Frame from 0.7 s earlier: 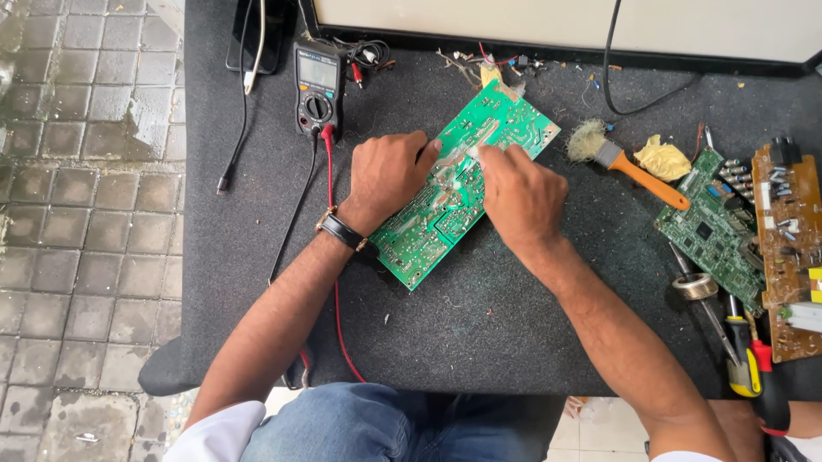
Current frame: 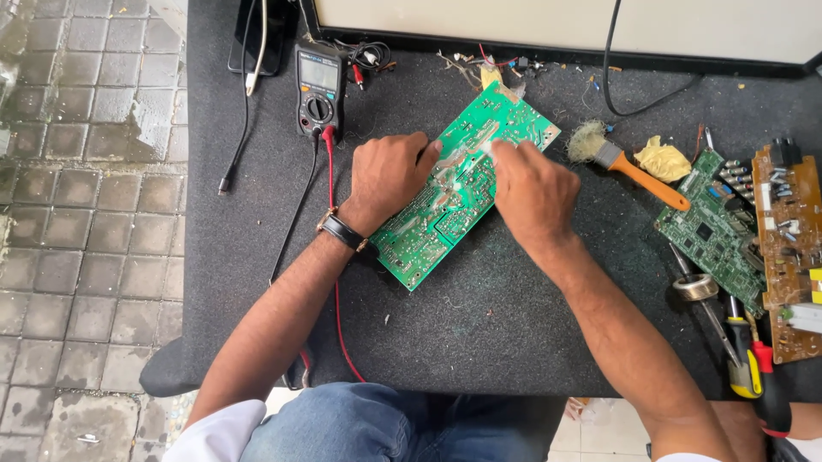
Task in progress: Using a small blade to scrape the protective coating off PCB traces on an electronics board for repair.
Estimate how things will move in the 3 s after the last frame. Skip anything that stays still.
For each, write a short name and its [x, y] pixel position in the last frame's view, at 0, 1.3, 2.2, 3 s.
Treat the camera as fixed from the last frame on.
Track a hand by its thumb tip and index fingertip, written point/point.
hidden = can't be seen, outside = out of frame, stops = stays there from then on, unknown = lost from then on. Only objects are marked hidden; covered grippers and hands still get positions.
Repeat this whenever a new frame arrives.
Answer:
small scraping blade: [487, 148] [503, 132] [493, 151] [484, 151]
right hand: [499, 158]/[492, 148] [512, 145]/[506, 135] [505, 150]/[500, 142] [493, 150]/[492, 142]

